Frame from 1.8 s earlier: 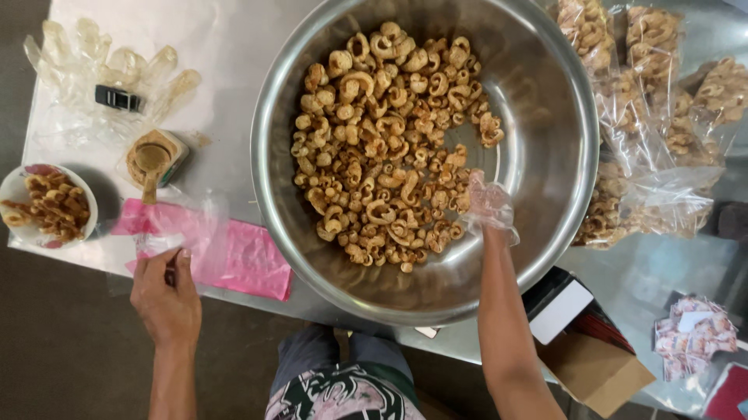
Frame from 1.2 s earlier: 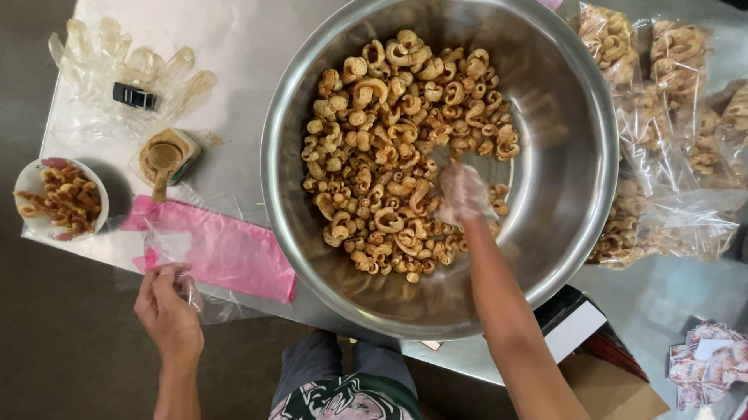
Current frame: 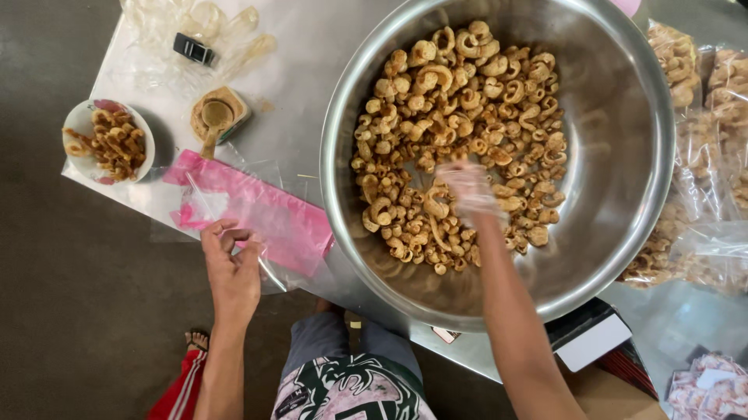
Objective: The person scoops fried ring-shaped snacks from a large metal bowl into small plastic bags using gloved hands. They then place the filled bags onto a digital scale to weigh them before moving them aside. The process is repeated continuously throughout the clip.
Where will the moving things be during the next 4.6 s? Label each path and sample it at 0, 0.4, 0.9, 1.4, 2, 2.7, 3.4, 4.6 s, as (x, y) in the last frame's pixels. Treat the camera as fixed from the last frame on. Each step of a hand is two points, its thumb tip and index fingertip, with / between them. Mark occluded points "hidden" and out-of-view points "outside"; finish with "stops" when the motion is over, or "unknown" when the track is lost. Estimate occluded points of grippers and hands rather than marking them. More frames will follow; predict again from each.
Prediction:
clear plastic snack bag: (228, 225) (227, 236) (237, 287) (201, 297) (295, 249) (462, 165) (463, 165) (467, 199)
few browned fried snack pieces: hidden hidden (311, 160) (150, 147) hidden hidden hidden hidden
left hand: (257, 241)/(233, 222) (246, 246)/(243, 240) (227, 281)/(228, 268) (204, 303)/(206, 293) (238, 271)/(241, 253) (438, 172)/(482, 145) (456, 175)/(483, 158) (447, 223)/(461, 152)
right hand: (438, 177)/(436, 169) (409, 176)/(411, 182) (320, 163)/(304, 143) (141, 129)/(140, 122) (534, 203)/(528, 196) (432, 178)/(422, 149) (644, 229)/(614, 196) (569, 169)/(553, 169)

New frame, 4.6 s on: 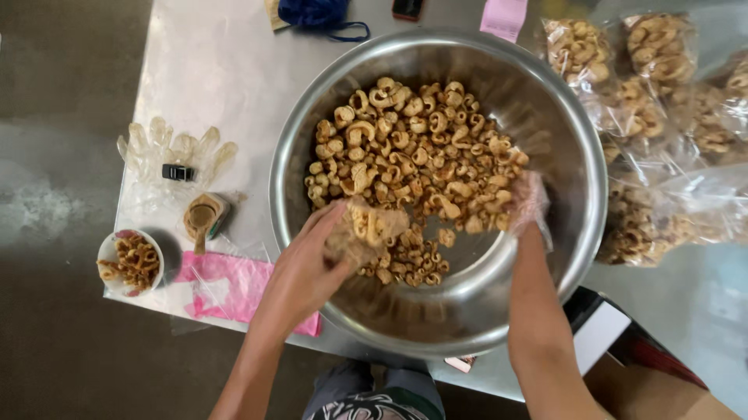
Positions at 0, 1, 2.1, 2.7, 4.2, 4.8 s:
clear plastic snack bag: (365, 231) (355, 236) (351, 228) (332, 256) (416, 205) (401, 199)
left hand: (354, 256)/(344, 193) (326, 273)/(303, 202) (324, 266)/(292, 204) (308, 293)/(278, 222) (368, 280)/(343, 205) (384, 275)/(364, 210)
right hand: (529, 172)/(519, 176) (427, 142)/(382, 133) (498, 172)/(487, 171) (406, 172)/(391, 176) (492, 231)/(461, 208) (496, 228)/(489, 213)

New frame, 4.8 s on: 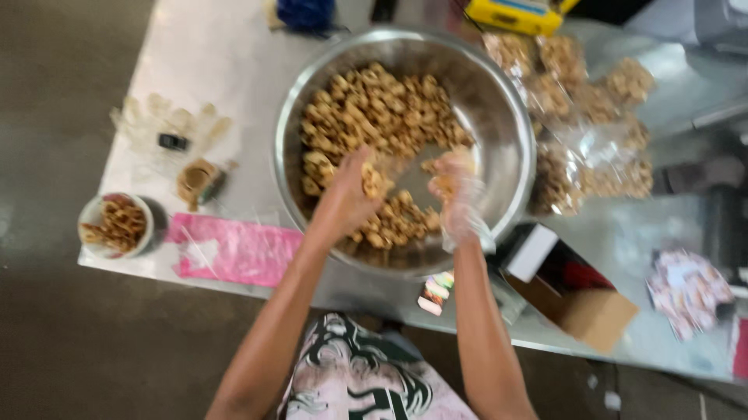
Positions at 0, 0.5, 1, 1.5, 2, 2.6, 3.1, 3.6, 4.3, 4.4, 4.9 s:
clear plastic snack bag: (376, 178) (536, 239) (546, 284) (558, 304) (541, 270) stops
left hand: (380, 194)/(366, 143) (540, 221)/(591, 233) (570, 276)/(583, 297) (577, 307)/(597, 316) (451, 252)/(459, 243) (388, 269)/(387, 263) (367, 257)/(365, 253) (344, 266)/(344, 261) (351, 256)/(350, 251) (349, 256)/(349, 251) (332, 257)/(332, 252)
right hand: (459, 163)/(452, 158) (541, 300)/(529, 296) (568, 400)/(560, 391) (559, 388)/(551, 382) (569, 392)/(565, 384) (646, 370)/(646, 366) (537, 294)/(543, 290) (520, 280)/(520, 266) (556, 310)/(561, 308) (566, 329)/(567, 324) (512, 275)/(515, 265)

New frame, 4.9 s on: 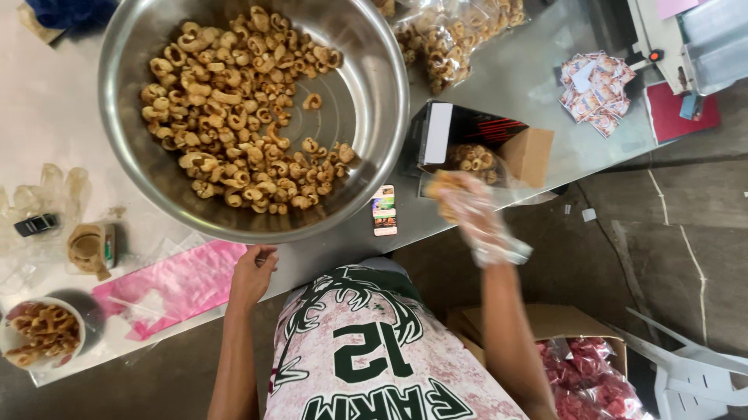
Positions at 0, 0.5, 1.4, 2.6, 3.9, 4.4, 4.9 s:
clear plastic snack bag: (476, 162) (476, 162) (476, 162) (497, 70) (451, 66) stops
clear plastic snack bag: hidden hidden hidden hidden (182, 279) (185, 285) (145, 296)
left hand: (275, 256)/(274, 251) (228, 299)/(228, 292) (340, 229)/(342, 214) (496, 27)/(493, 24) (221, 262)/(204, 273) (198, 275)/(191, 277) (121, 299)/(130, 297)
right hand: (437, 190)/(440, 176) (278, 158)/(292, 149) (428, 240)/(423, 237) (469, 278)/(466, 282) (416, 288)/(413, 288) (363, 211)/(365, 212) (342, 141)/(339, 149)

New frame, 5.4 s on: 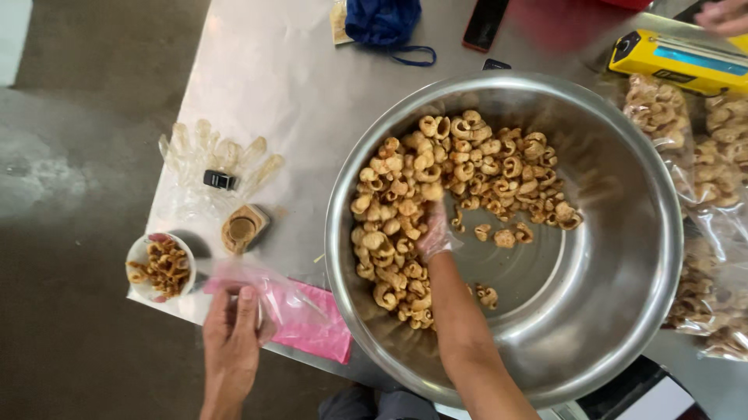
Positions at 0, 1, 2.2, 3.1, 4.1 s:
clear plastic snack bag: (267, 299) (412, 244) (445, 281) (390, 299) (430, 288)
left hand: (248, 293)/(257, 300) (428, 263)/(460, 243) (436, 321)/(430, 245) (373, 345)/(362, 266) (431, 333)/(409, 257)
right hand: (434, 196)/(420, 186) (613, 338)/(584, 268) (607, 209)/(585, 206) (443, 164)/(429, 166) (526, 332)/(502, 271)

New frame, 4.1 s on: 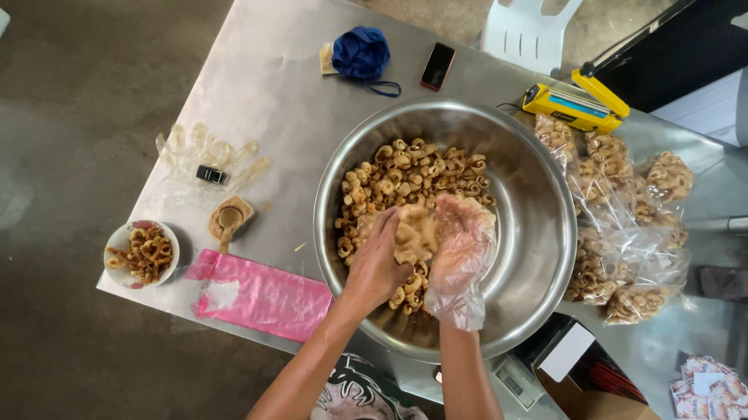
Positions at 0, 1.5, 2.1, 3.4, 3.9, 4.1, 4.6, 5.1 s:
clear plastic snack bag: (407, 236) (423, 231) (434, 241) (627, 388) (557, 369) (557, 376) (569, 373) (552, 355)
handful of fried ring snacks: hidden (494, 224) (522, 254) outside outside outside outside outside
left hand: (407, 268)/(394, 209) (411, 263)/(419, 204) (418, 272)/(424, 211) (661, 381)/outside (574, 379)/(596, 402) (569, 384)/(582, 400) (575, 378)/(584, 371) (511, 353)/(502, 349)
right hand: (471, 225)/(456, 200) (514, 226)/(491, 202) (511, 251)/(493, 252) outside outside outside outside outside

